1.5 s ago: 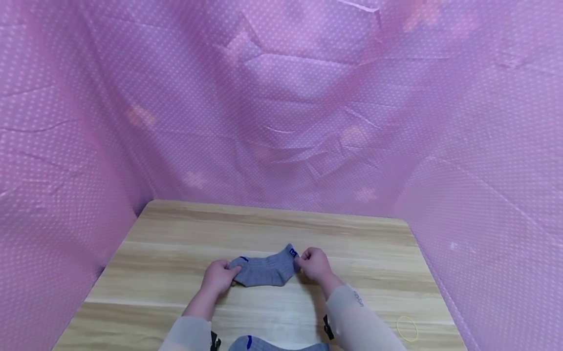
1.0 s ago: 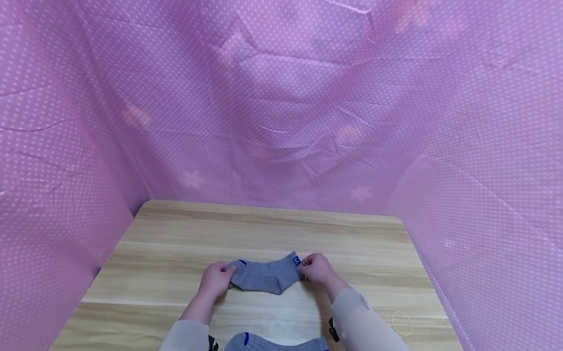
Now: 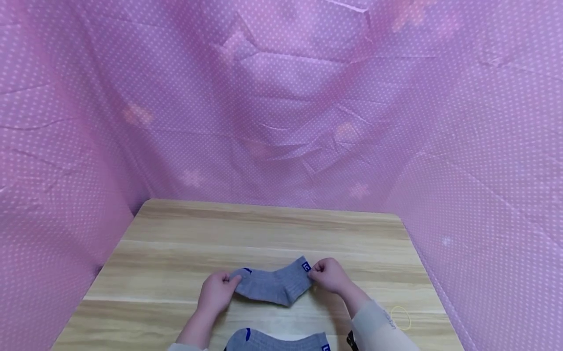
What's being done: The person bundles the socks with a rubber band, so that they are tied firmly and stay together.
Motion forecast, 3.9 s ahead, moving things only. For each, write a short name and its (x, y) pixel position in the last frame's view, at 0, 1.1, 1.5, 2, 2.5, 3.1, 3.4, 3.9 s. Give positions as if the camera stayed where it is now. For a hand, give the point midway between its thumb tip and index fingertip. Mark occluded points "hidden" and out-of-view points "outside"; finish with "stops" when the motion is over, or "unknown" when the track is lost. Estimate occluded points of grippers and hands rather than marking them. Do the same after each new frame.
gray ankle sock with blue logo: (274, 285) (282, 324) (285, 338) (284, 348) outside outside outside (279, 331)
stack of gray and brown socks: (278, 345) (278, 345) (278, 345) (278, 345) (278, 345) outside outside (283, 335)
left hand: (230, 281) (236, 309) (235, 322) (234, 333) (233, 341) (236, 337) (233, 346) (232, 321)
right hand: (308, 276) (324, 324) (328, 339) (329, 350) outside outside outside (320, 333)

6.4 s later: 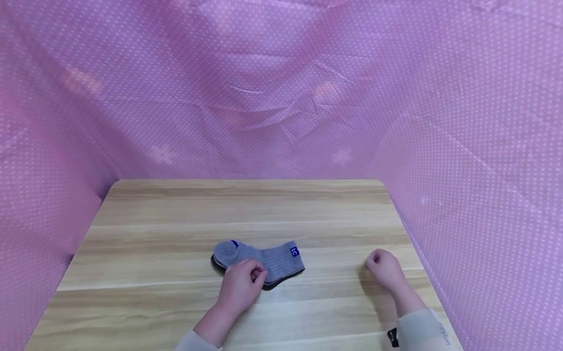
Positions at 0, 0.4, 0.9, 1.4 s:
stack of gray and brown socks: (262, 262) (256, 259) (258, 249) (245, 239)
yellow rubber band: hidden (305, 270) (300, 271) (309, 258)
left hand: (263, 272) (288, 265) (289, 265) (280, 254)
right hand: (364, 263) (302, 265) (295, 262) (306, 250)

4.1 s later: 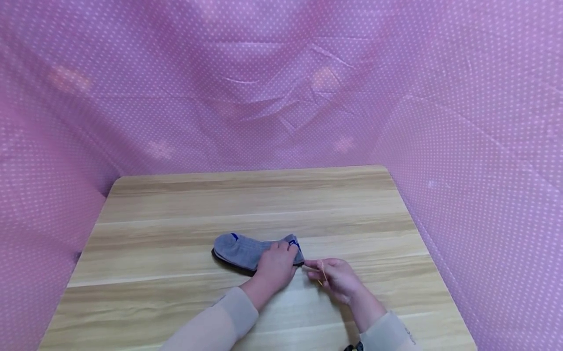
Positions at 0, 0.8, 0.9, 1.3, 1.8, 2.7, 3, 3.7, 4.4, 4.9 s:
stack of gray and brown socks: (254, 253) (252, 248) (251, 248) (252, 247) (253, 247) (257, 247) (256, 248) (255, 249) (265, 246) (268, 248)
yellow rubber band: (323, 273) (312, 255) (308, 256) (290, 251) (281, 251) (290, 250) (287, 250) (280, 256) (275, 252) (281, 259)
left hand: (290, 258) (285, 254) (285, 255) (283, 256) (277, 258) (274, 252) (278, 258) (278, 254) (270, 245) (276, 247)
right hand: (308, 263) (302, 253) (298, 254) (283, 250) (273, 249) (279, 249) (278, 249) (272, 255) (277, 253) (272, 257)

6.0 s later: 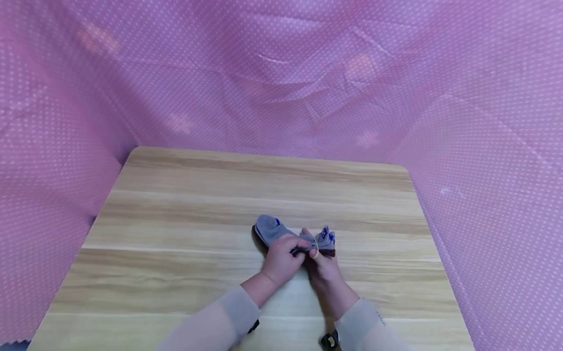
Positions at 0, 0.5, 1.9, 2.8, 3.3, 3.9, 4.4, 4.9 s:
left hand: (302, 248) (299, 249) (296, 248) (304, 247) (299, 241) (292, 234) (294, 230) (297, 232)

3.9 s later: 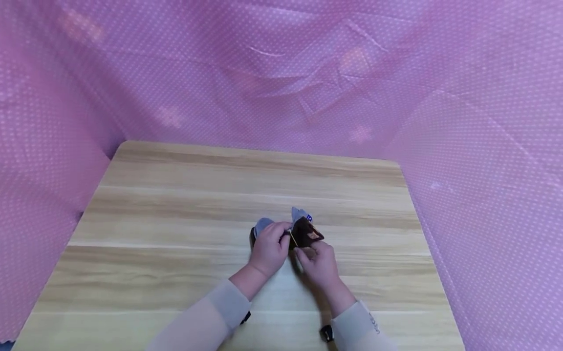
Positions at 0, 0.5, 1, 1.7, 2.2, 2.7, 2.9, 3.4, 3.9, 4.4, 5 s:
yellow rubber band: (294, 240) (296, 236) (299, 232) (301, 235) (301, 235) (298, 236) (298, 235) (295, 234) (290, 250) (298, 249) (313, 231)
right hand: (294, 243) (295, 242) (301, 237) (309, 229) (302, 228) (299, 234) (293, 237) (297, 238) (292, 256) (284, 248) (311, 218)

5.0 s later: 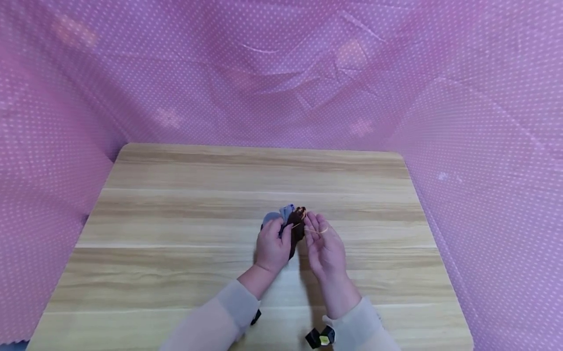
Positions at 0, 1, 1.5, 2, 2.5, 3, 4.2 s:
stack of gray and brown socks: (285, 225) (290, 229) (293, 232) (291, 236) (291, 239) (292, 238) (297, 245)
yellow rubber band: (316, 230) (313, 239) (313, 244) (309, 244) (307, 247) (308, 243) (311, 249)
left hand: (285, 224) (305, 250) (298, 244) (303, 256) (300, 252) (300, 245) (299, 239)
right hand: (313, 217) (301, 239) (303, 243) (300, 245) (299, 248) (302, 239) (313, 234)

